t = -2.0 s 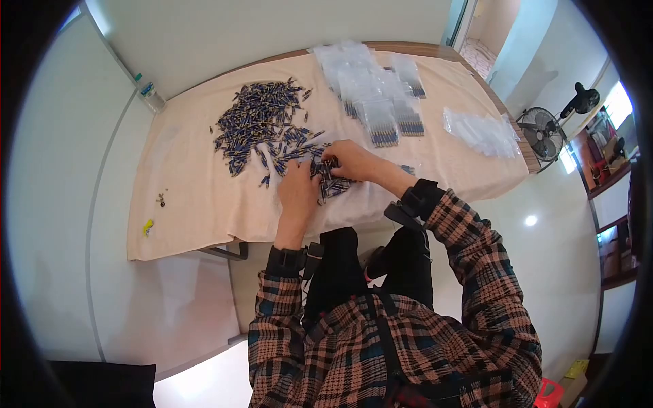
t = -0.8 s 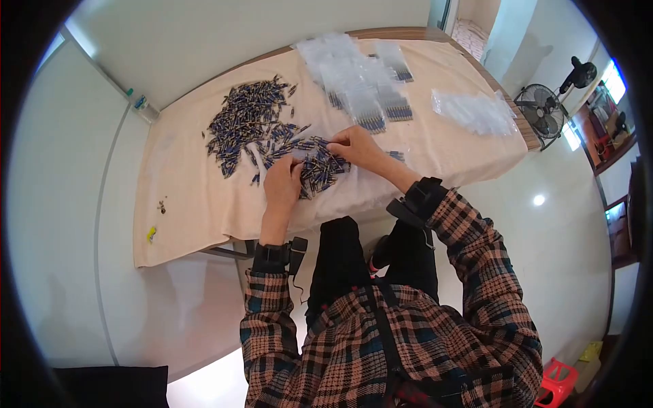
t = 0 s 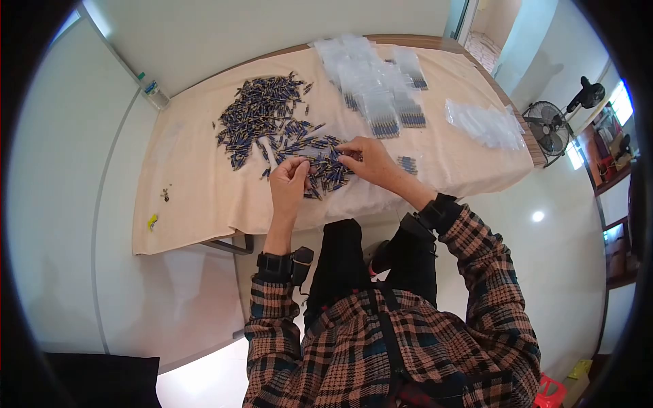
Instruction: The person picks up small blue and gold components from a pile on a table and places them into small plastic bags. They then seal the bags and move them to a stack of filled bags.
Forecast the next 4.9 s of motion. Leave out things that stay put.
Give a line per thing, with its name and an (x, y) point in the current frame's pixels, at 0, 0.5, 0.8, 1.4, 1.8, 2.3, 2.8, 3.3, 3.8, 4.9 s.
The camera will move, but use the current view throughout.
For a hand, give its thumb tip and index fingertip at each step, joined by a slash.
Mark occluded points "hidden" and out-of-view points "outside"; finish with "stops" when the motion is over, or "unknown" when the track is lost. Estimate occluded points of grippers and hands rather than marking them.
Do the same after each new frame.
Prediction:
small bunch of blue and gold components: hidden (327, 169) (331, 166) (345, 203) (352, 184) (363, 187) (366, 192) (388, 206) (429, 193) (426, 169)
left hand: (306, 161)/(309, 160) (319, 167)/(322, 168) (324, 166)/(325, 169) (341, 199)/(342, 200) (337, 177)/(336, 177) (331, 167)/(328, 163) (359, 192)/(359, 194) (384, 205)/(383, 205) (386, 189)/(388, 183) (386, 188)/(387, 180)
right hand: (342, 158)/(341, 151) (339, 174)/(336, 170) (337, 171)/(334, 168) (352, 203)/(349, 202) (363, 183)/(360, 181) (371, 185)/(366, 183) (375, 190)/(370, 185) (399, 205)/(394, 201) (439, 193)/(435, 190) (435, 166)/(431, 165)

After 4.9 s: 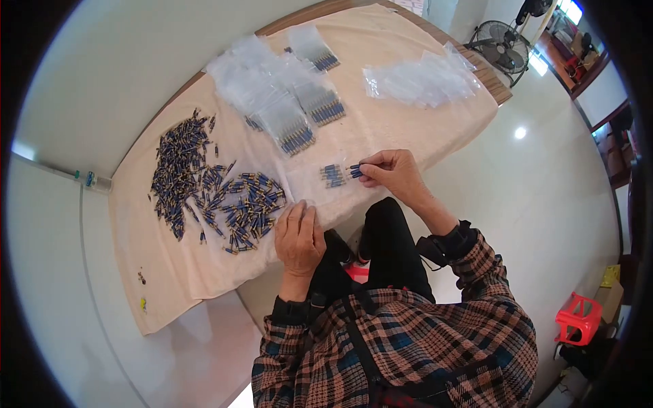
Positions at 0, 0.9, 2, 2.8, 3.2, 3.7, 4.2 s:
small bunch of blue and gold components: (356, 170) (341, 189) (335, 192) (335, 192) (335, 192) hidden hidden
right hand: (363, 167)/(360, 166) (351, 188)/(349, 183) (350, 193)/(347, 180) (349, 194)/(347, 178) (349, 191)/(344, 173) (280, 191)/(282, 184) (283, 180)/(282, 173)

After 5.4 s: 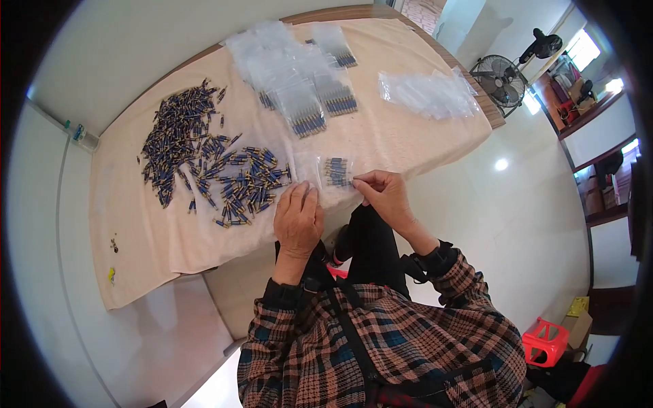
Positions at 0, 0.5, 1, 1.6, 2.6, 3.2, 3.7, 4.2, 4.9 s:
small clear bag of components: (325, 171) (325, 171) (325, 171) (339, 170) (344, 166) (343, 166) (339, 169) (334, 172) (332, 180)
right hand: (356, 183)/(354, 182) (355, 187)/(355, 179) (351, 193)/(352, 165) (362, 175)/(364, 150) (357, 160)/(362, 161) (357, 164)/(362, 164) (356, 162)/(358, 163) (356, 165)/(358, 167) (349, 179)/(358, 184)

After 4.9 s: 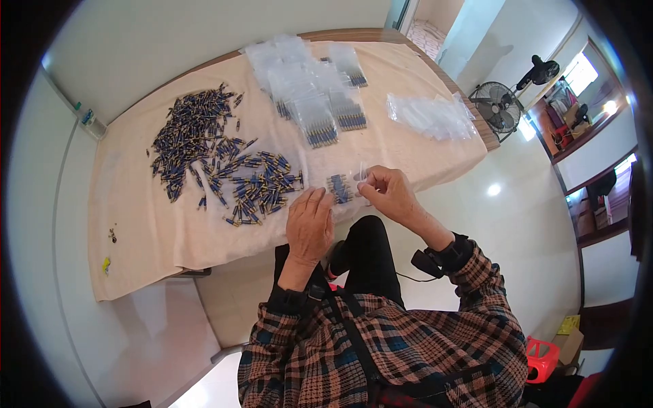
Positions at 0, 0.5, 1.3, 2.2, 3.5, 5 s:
small clear bag of components: (342, 188) (344, 191) (345, 189) (369, 171) (349, 107) hidden
left hand: (328, 212)/(330, 192) (340, 209)/(342, 186) (334, 210)/(330, 189) (333, 213)/(330, 196) (335, 211)/(335, 199) (337, 214)/(339, 200)
right hand: (360, 186)/(368, 192) (361, 191)/(368, 197) (366, 189)/(369, 196) (381, 152)/(380, 164) (356, 101)/(352, 94) (438, 173)/(431, 182)

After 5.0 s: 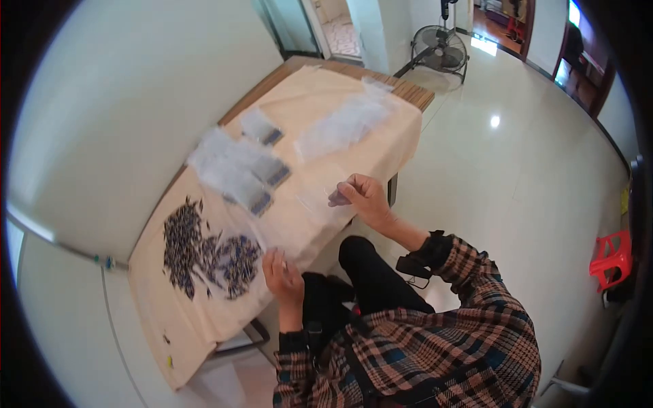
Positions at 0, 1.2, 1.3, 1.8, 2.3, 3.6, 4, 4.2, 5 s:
empty clear plastic bag: (322, 196) (307, 270) (308, 265) (280, 275) (280, 282) (277, 281) (282, 282) (287, 282) (290, 273)
left hand: (287, 263)/(282, 252) (292, 287)/(299, 278) (294, 285)/(301, 279) (285, 281)/(288, 281) (275, 284)/(285, 283) (284, 283)/(287, 290) (285, 286)/(288, 292) (285, 284)/(287, 292) (292, 287)/(287, 296)
right hand: (339, 186)/(339, 197) (322, 256)/(321, 259) (324, 255)/(322, 255) (296, 275)/(290, 258) (291, 281)/(291, 279) (293, 293)/(286, 286) (297, 284)/(294, 288) (298, 279)/(294, 277) (301, 275)/(294, 254)

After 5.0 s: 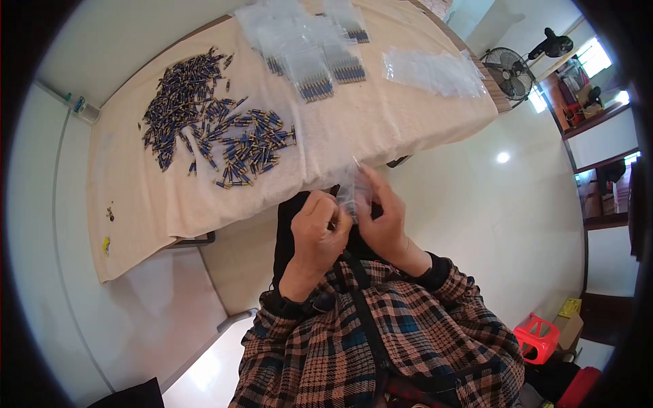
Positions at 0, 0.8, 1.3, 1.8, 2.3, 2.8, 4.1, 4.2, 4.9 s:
empty clear plastic bag: (349, 188) (333, 194) (332, 190) (351, 192) (353, 181) (341, 158) (331, 131) (331, 130) (342, 132)
left hand: (344, 206)/(335, 216) (334, 205)/(326, 216) (334, 209)/(324, 218) (358, 221)/(351, 226) (337, 197)/(326, 195) (303, 165)/(311, 171) (319, 164)/(318, 149) stops
right hand: (356, 196)/(364, 167) (363, 217)/(364, 181) (360, 234)/(348, 218) (356, 217)/(347, 188) (360, 205)/(341, 175) (362, 175)/(343, 159) (361, 129)/(359, 121) (361, 131)/(359, 120) (384, 142)/(383, 125)

